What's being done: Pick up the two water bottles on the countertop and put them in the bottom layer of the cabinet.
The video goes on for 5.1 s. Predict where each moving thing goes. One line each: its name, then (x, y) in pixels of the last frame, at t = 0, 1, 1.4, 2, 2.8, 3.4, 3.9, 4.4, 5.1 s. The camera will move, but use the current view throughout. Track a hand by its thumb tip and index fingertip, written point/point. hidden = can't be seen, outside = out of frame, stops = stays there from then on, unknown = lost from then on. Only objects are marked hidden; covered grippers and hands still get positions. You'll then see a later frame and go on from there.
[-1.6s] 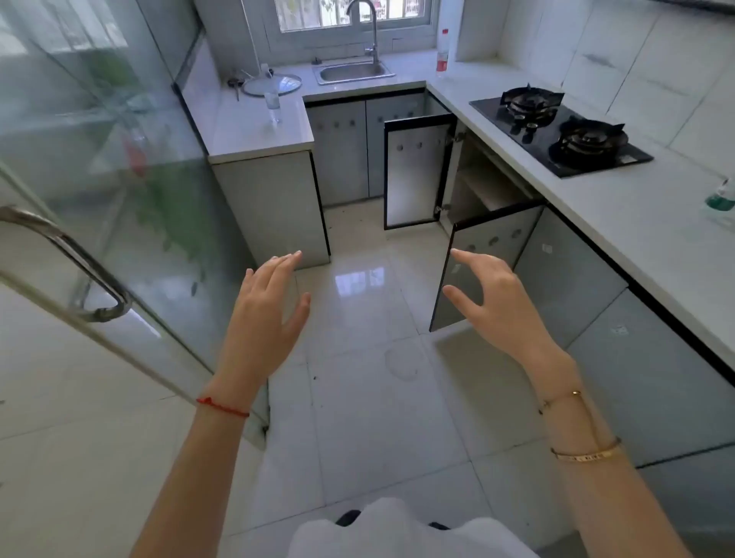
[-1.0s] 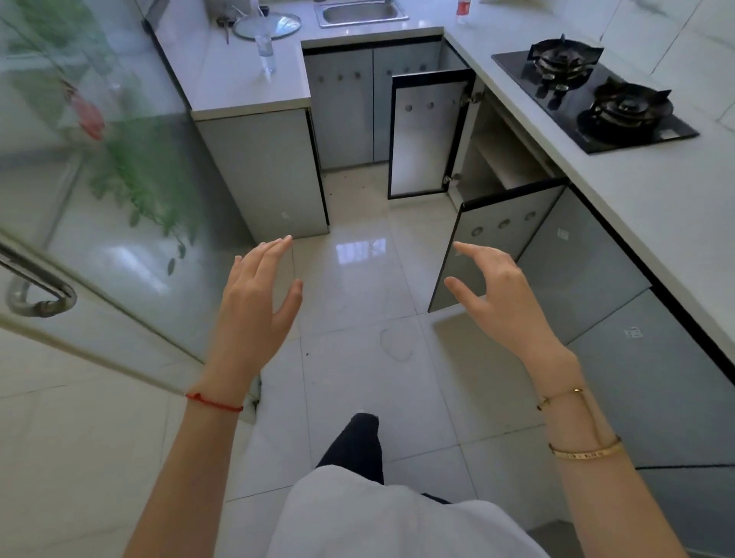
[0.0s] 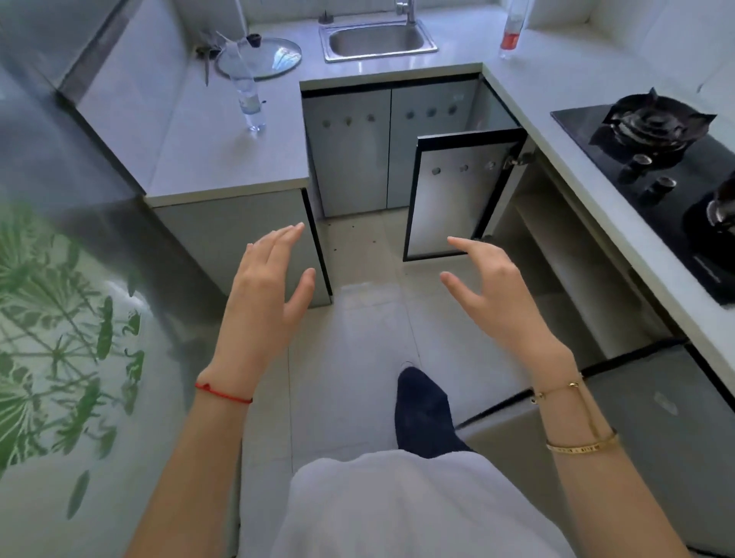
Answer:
clear water bottle with white cap and pale blue label: (248, 98) (248, 98) (248, 98) (251, 100) (350, 40) (438, 15) (472, 12) (479, 20) (491, 32)
water bottle with red cap and red picture label: (512, 30) (512, 30) (512, 30) (512, 30) (512, 30) (512, 30) (512, 30) (511, 31) (511, 50)
left hand: (307, 271)/(297, 227) (288, 72)/(270, 52) (246, 32)/(227, 13) (242, 52)/(233, 41) outside outside outside outside outside
right hand: (443, 275)/(452, 242) (354, 58)/(350, 41) (304, 18)/(299, 5) (290, 21)/(285, 11) outside outside outside outside outside

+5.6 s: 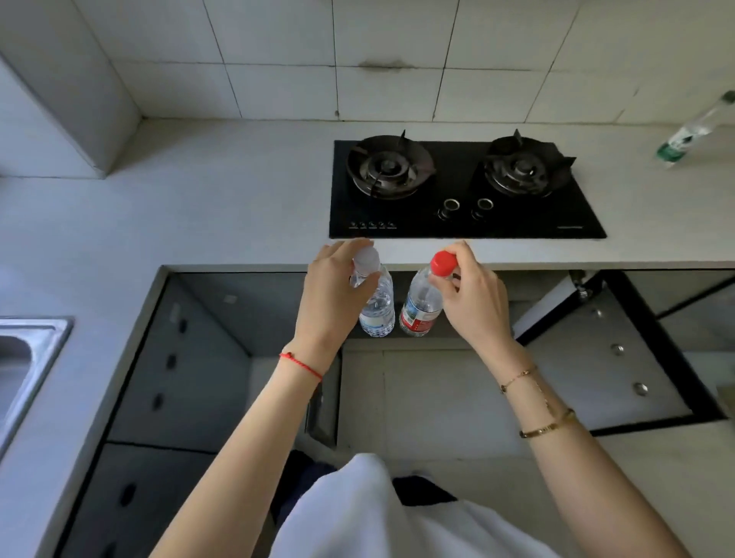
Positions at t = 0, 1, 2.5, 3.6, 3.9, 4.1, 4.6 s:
clear water bottle with white cap and pale blue label: (374, 297) (416, 311) (395, 313) (368, 323) (364, 319) (364, 318) (373, 322)
water bottle with red cap and red picture label: (425, 299) (430, 311) (402, 295) (377, 319) (372, 313) (372, 312) (372, 318)
left hand: (375, 272)/(372, 241) (415, 300)/(407, 288) (392, 293)/(380, 294) (368, 316)/(361, 310) (365, 311)/(358, 306) (364, 310)/(358, 304) (367, 319)/(360, 309)
right hand: (431, 275)/(442, 258) (434, 298)/(445, 286) (405, 289)/(411, 278) (377, 313)/(381, 305) (372, 306)/(376, 300) (372, 305)/(377, 300) (376, 314)/(381, 304)

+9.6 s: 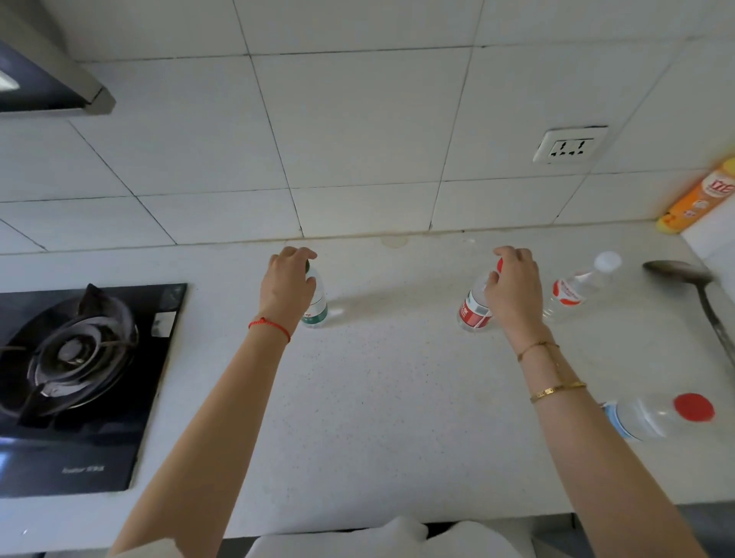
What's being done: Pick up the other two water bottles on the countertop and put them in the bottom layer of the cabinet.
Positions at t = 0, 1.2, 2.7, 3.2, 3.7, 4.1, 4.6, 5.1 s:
water bottle with green cap and green label: (314, 299) (340, 419) outside hidden outside outside outside outside
water bottle with red cap and red-white label: (479, 301) (442, 389) outside outside outside outside outside (35, 532)
left hand: (302, 278)/(310, 256) (331, 417)/(338, 391) unknown
right hand: (500, 273)/(500, 250) (464, 385)/(459, 353) outside unknown

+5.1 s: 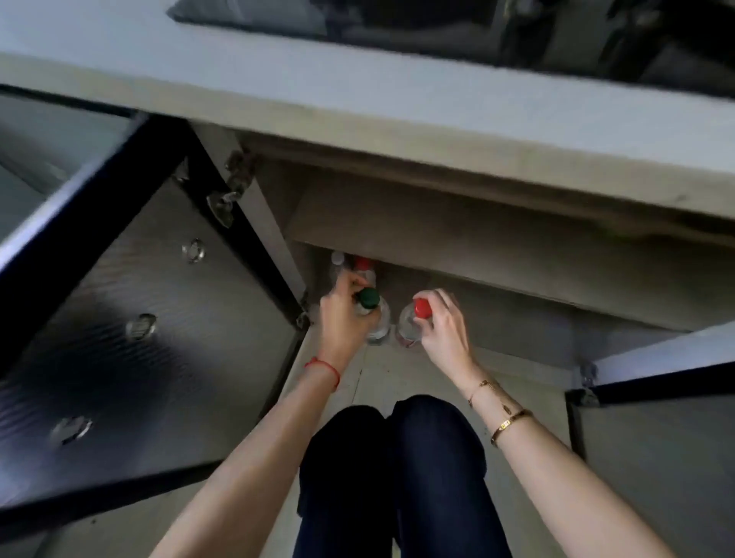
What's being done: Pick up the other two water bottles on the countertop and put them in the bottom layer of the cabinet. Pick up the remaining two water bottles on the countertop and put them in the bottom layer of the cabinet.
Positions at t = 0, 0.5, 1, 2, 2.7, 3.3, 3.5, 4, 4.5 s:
water bottle with green cap and green label: (374, 318) (384, 296) (395, 291) stops
water bottle with red cap and red-white label: (411, 323) (405, 302) (414, 296) stops
left hand: (377, 309)/(363, 286) (385, 295)/(375, 284) (396, 286)/(388, 283) (380, 300)/(381, 284) (362, 298)/(361, 278) unknown
right hand: (420, 322)/(416, 301) (413, 302)/(410, 285) (423, 292)/(420, 277) (418, 305)/(427, 285) (423, 303)/(436, 278) outside unknown

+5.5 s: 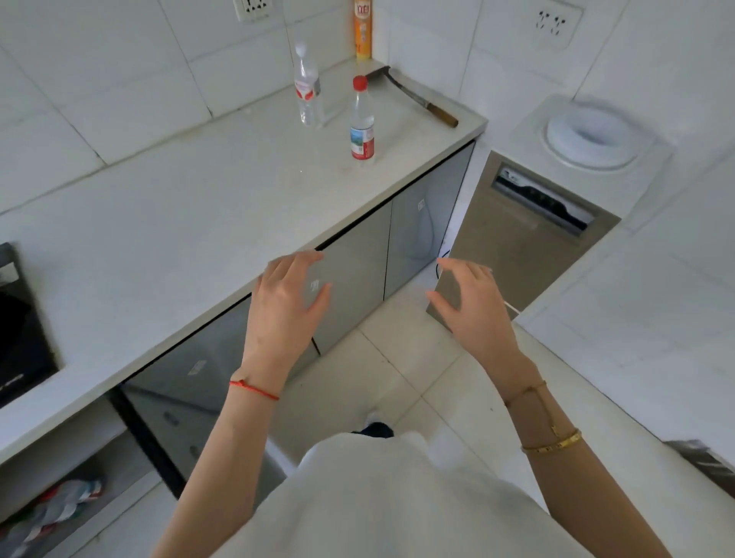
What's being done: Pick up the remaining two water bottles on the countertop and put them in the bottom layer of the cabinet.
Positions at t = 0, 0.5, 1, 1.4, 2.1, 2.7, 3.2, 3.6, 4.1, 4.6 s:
clear water bottle with white cap and red-white label: (307, 87) (307, 87) (307, 87) (307, 87) (312, 100) (305, 131) (320, 229) (310, 375) outside outside
water bottle with red cap and blue-red label: (362, 122) (362, 122) (362, 122) (363, 131) (364, 130) (358, 129) (358, 192) (332, 307) outside outside
left hand: (321, 287)/(317, 259) (344, 144)/(340, 121) (328, 76)/(321, 57) (307, 43)/(302, 22) (303, 62)/(304, 53) (302, 92)/(301, 75) (322, 191)/(313, 169) (321, 364)/(297, 348) outside outside
right hand: (430, 291)/(439, 261) (423, 147)/(430, 127) (373, 70)/(372, 46) (351, 84)/(355, 72) (352, 79)/(357, 71) (351, 85)/(353, 74) (358, 153)/(355, 142) (330, 289)/(326, 278) outside outside

